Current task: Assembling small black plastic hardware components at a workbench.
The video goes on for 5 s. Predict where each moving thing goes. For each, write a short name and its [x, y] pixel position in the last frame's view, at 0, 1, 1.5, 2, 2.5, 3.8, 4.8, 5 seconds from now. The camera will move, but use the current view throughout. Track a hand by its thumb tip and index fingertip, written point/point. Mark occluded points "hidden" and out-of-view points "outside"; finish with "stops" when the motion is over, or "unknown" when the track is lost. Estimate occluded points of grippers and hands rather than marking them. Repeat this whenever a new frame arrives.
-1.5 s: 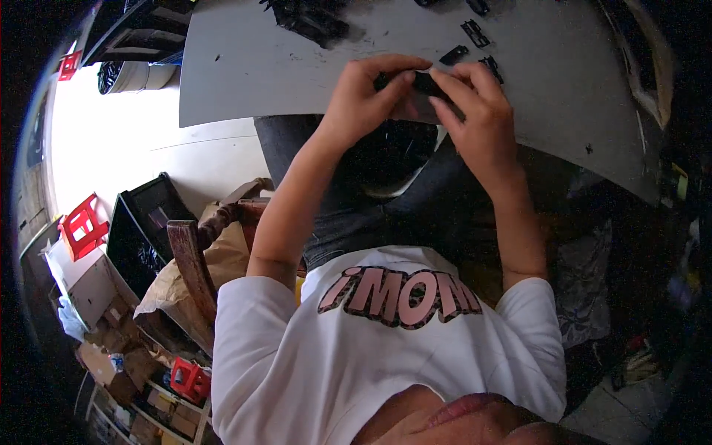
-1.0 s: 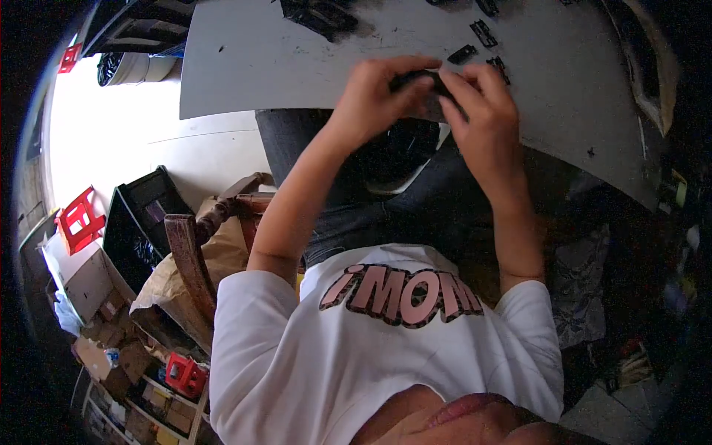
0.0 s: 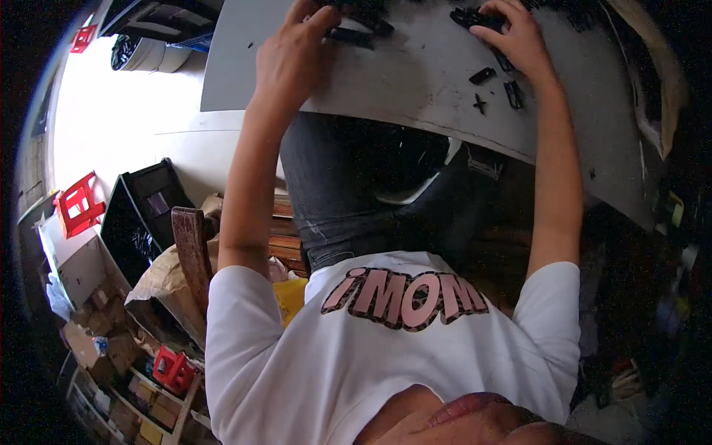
long black plastic housing: hidden hidden hidden hidden hidden [421, 50] [427, 86] [436, 86]
small black plastic clip: [481, 19] [514, 105] [514, 113] [505, 114] [466, 128] hidden hidden hidden
small black plastic clip: [513, 95] hidden hidden hidden hidden [534, 111] [462, 103] hidden
left hand: [327, 38]/[334, 14] [429, 117]/[438, 93] [429, 118]/[439, 95] [428, 120]/[434, 96] [435, 122]/[442, 97] [424, 62]/[426, 31] [433, 93]/[436, 71] [434, 92]/[435, 73]
right hand: [480, 26]/[487, 9] [511, 109]/[524, 100] [511, 116]/[525, 108] [501, 116]/[515, 107] [456, 131]/[462, 109] [532, 104]/[546, 102] [448, 103]/[454, 77] [446, 106]/[456, 86]

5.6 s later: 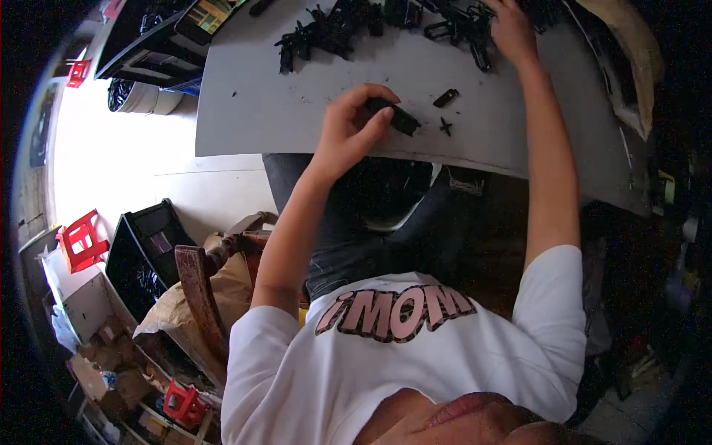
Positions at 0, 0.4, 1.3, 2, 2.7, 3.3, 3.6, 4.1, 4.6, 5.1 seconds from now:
long black plastic housing: hidden hidden hidden [337, 67] [337, 67] [330, 65] [372, 90] [423, 132] [432, 136] [358, 128]
small black plastic clip: hidden hidden [504, 70] [515, 103] [510, 100] [508, 116] [504, 125] [460, 134] [458, 142] hidden
left hand: [388, 111]/[392, 99] [394, 116]/[397, 104] [322, 56]/[322, 37] [452, 102]/[454, 82] [451, 92]/[447, 81] [322, 73]/[315, 56] [360, 100]/[356, 81] [417, 142]/[420, 120] [435, 142]/[440, 115] [371, 104]/[366, 104]
right hand: [490, 13]/[491, 1] [516, 38]/[521, 27] [486, 67]/[498, 62] [514, 106]/[519, 90] [504, 120]/[508, 100] [517, 118]/[525, 115] [498, 125]/[509, 113] [461, 136]/[465, 116] [447, 150]/[452, 131] [471, 52]/[479, 28]

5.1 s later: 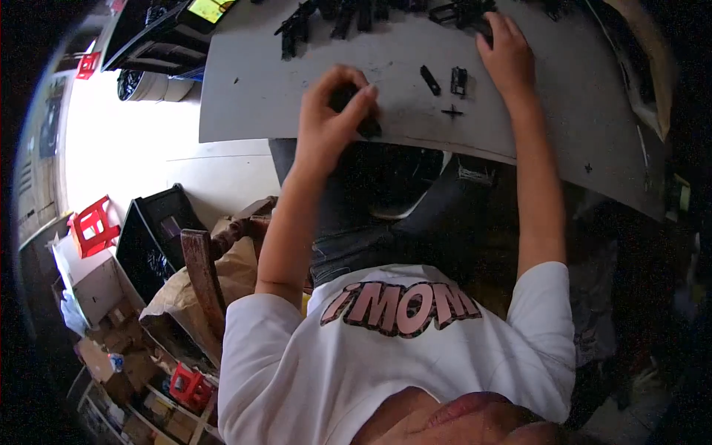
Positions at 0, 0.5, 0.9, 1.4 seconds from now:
long black plastic housing: hidden hidden [349, 45] [388, 80]
small black plastic clip: [485, 30] [499, 88] [480, 87] [467, 80]
left hand: [371, 88]/[367, 87] [352, 20]/[341, 9] [366, 51]/[357, 16] [386, 72]/[393, 55]
right hand: [480, 36]/[488, 11] [511, 84]/[517, 89] [470, 87]/[488, 85] [457, 80]/[476, 75]

